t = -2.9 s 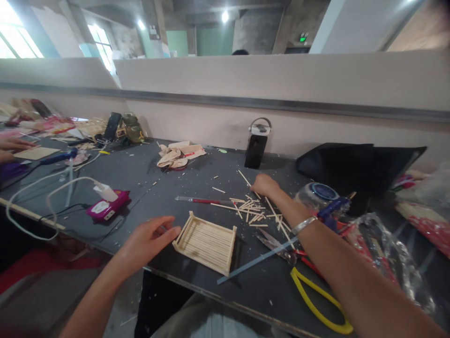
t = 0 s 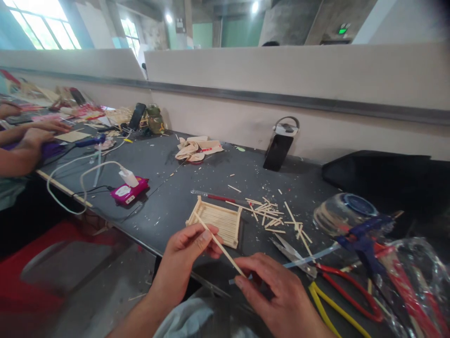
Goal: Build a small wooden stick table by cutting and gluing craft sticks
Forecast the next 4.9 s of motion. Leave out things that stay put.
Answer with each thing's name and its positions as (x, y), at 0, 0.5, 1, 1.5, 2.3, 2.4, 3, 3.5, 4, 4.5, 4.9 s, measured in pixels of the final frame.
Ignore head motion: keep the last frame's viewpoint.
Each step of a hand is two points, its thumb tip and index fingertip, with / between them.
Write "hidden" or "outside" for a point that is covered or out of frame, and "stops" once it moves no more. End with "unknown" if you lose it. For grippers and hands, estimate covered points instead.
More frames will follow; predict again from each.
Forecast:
thin wooden craft stick: (220, 245) (211, 240) (232, 278) (221, 242) (219, 239) (219, 239) (218, 236) (217, 235) (218, 237) (223, 246) (238, 262)
left hand: (212, 231)/(218, 231) (204, 219)/(210, 220) (216, 276)/(214, 289) (188, 231)/(194, 218) (194, 226)/(196, 230) (193, 226)/(195, 231) (194, 226)/(193, 230) (194, 226)/(193, 232) (193, 226)/(194, 231) (194, 230)/(196, 237) (242, 273)/(240, 283)
right hand: (241, 276)/(233, 270) (259, 267)/(247, 254) (273, 281)/(256, 279) (256, 257)/(248, 258) (246, 249)/(241, 254) (246, 249)/(241, 253) (244, 245)/(240, 249) (242, 244)/(239, 249) (241, 246)/(239, 256) (246, 255)/(243, 266) (265, 275)/(261, 287)

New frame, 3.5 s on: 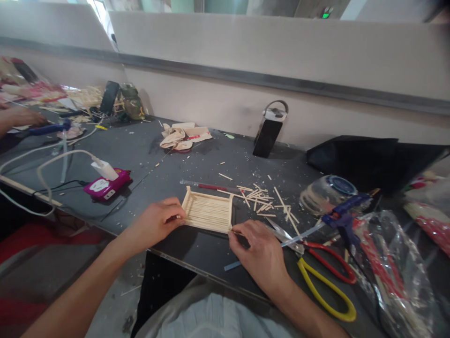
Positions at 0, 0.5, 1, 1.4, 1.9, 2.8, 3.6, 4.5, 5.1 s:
thin wooden craft stick: (210, 225) (211, 228) (217, 236) (234, 251) (263, 263) (284, 215) (280, 227) (288, 241) (256, 231)
scissors with red and yellow handles: (299, 250) (299, 250) (299, 250) (299, 250) (299, 250) (318, 269) (290, 257) (303, 262) (324, 291)
blue hot glue gun: (345, 213) (345, 213) (345, 213) (345, 213) (345, 213) (357, 222) (339, 226) (338, 228) (328, 228)
left hand: (184, 219)/(184, 225) (183, 219)/(185, 223) (186, 223)/(188, 230) (238, 261)/(237, 271) (254, 260)/(253, 275) (288, 213)/(287, 229) (283, 229)/(271, 248) (276, 248)/(283, 257) (257, 232)/(257, 240)
right hand: (236, 232)/(233, 237) (234, 234)/(233, 243) (240, 243)/(238, 253) (261, 261)/(258, 273) (296, 273)/(291, 265) (324, 295)/(311, 255) (293, 266)/(277, 247) (310, 285)/(298, 278) (354, 315)/(337, 316)

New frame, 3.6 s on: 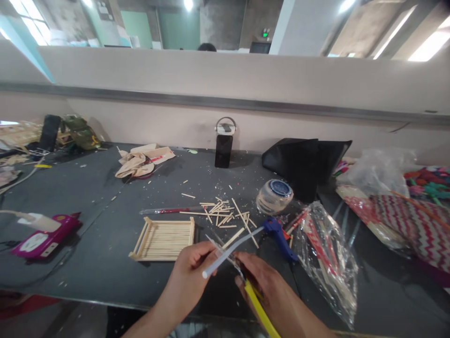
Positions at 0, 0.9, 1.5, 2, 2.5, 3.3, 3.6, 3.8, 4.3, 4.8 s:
thin wooden craft stick: (221, 250) (242, 254) (205, 257) (204, 275) (208, 288) (211, 285) (211, 286) (214, 287) (199, 300) (183, 313)
scissors with red and yellow handles: (241, 272) (254, 273) (274, 295) (252, 282) (250, 292) (250, 288) (250, 293) (249, 290) (248, 289) (249, 293)
left hand: (224, 251)/(214, 273) (232, 264)/(240, 272) (204, 259)/(208, 266) (203, 285)/(213, 283) (214, 295)/(212, 302) (213, 289)/(206, 311) (216, 292)/(212, 312) (217, 295)/(212, 311) (212, 279)/(205, 313) (215, 291)/(204, 328)
right hand: (242, 282)/(228, 266) (258, 295)/(248, 292) (294, 312)/(282, 318) (259, 295)/(233, 280) (269, 310)/(238, 296) (270, 304)/(234, 283) (269, 309)/(235, 293) (269, 310)/(235, 287) (261, 297)/(232, 280) (265, 309)/(241, 300)

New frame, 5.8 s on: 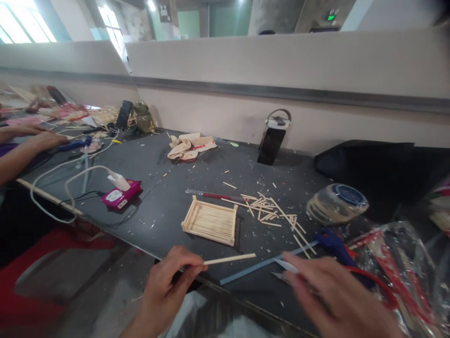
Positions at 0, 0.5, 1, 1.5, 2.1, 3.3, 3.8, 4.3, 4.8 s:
wooden stick table frame: (212, 222) (212, 222) (215, 218) (236, 220) stops
thin wooden craft stick: (221, 260) (206, 234) (205, 231) (225, 232) (233, 233) (232, 217) (271, 203) (308, 226) (311, 231)
thin wooden craft stick: (290, 224) (290, 224) (290, 224) (290, 224) (290, 224) (291, 220) (304, 201) (302, 219) (300, 223)
scissors with red and yellow handles: (313, 284) (325, 288) stops
left hand: (198, 265)/(204, 268) (181, 238)/(180, 219) (193, 230)/(195, 229) (214, 230)/(216, 229) (214, 228)/(216, 228) (213, 220)/(218, 217) (276, 228)/(274, 234) (308, 250)/(300, 258) (312, 255)/(304, 268)
right hand: (297, 281)/(279, 261) (221, 239)/(221, 248) (218, 236)/(217, 240) (239, 234)/(238, 239) (258, 248)/(256, 236) (297, 217)/(295, 217) (308, 203)/(304, 212) (315, 225)/(314, 232) (313, 229)/(312, 237)

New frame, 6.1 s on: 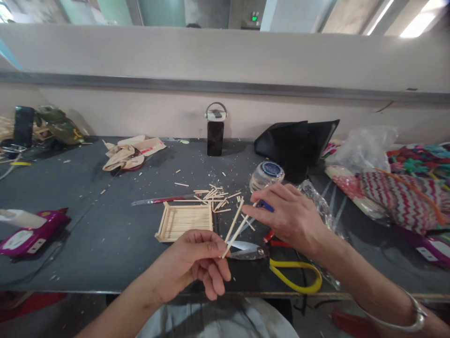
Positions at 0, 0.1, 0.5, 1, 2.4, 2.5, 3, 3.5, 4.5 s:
thin wooden craft stick: (233, 223) (234, 224) (234, 224) (240, 233) (221, 240) (219, 244) (228, 260) (230, 265) hidden
thin wooden craft stick: (240, 228) (241, 228) (245, 215) (247, 221) (227, 228) (225, 231) (239, 248) (241, 253) (262, 262)
scissors with red and yellow handles: (263, 253) (263, 253) (263, 253) (263, 253) (273, 240) (289, 233) (275, 253) (273, 258) (299, 282)
left hand: (228, 247)/(227, 258) (230, 248)/(230, 259) (236, 247)/(231, 260) (244, 262)/(234, 276) (232, 248)/(228, 264) (228, 251)/(223, 268) (242, 270)/(223, 288) (242, 275)/(224, 293) (242, 248)/(239, 259)
right hand: (263, 207)/(245, 208) (263, 207)/(244, 209) (257, 206)/(253, 199) (236, 232)/(236, 235) (291, 259)/(273, 228) (290, 252)/(280, 228) (281, 277)/(265, 263) (281, 284)/(259, 260) (291, 293)/(288, 293)

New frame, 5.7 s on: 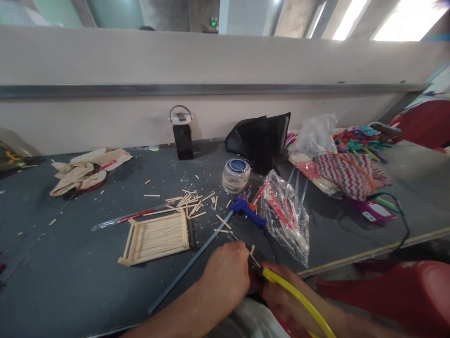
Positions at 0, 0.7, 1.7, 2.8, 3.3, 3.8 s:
thin wooden craft stick: (250, 253) (195, 260) (193, 262) (162, 257) (150, 254) (151, 253)
scissors with red and yellow handles: (257, 267) (234, 271) (234, 262) (235, 237) (243, 242) (225, 213)
left hand: (242, 257)/(245, 264) (198, 270)/(205, 274) (190, 261)/(202, 277) (165, 243)/(168, 245) (114, 267)/(115, 267) (123, 264)/(125, 262)
right hand: (256, 295)/(257, 288) (238, 284)/(225, 275) (238, 271)/(223, 262) (243, 249)/(230, 233) (255, 257)/(241, 237) (232, 228)/(228, 211)

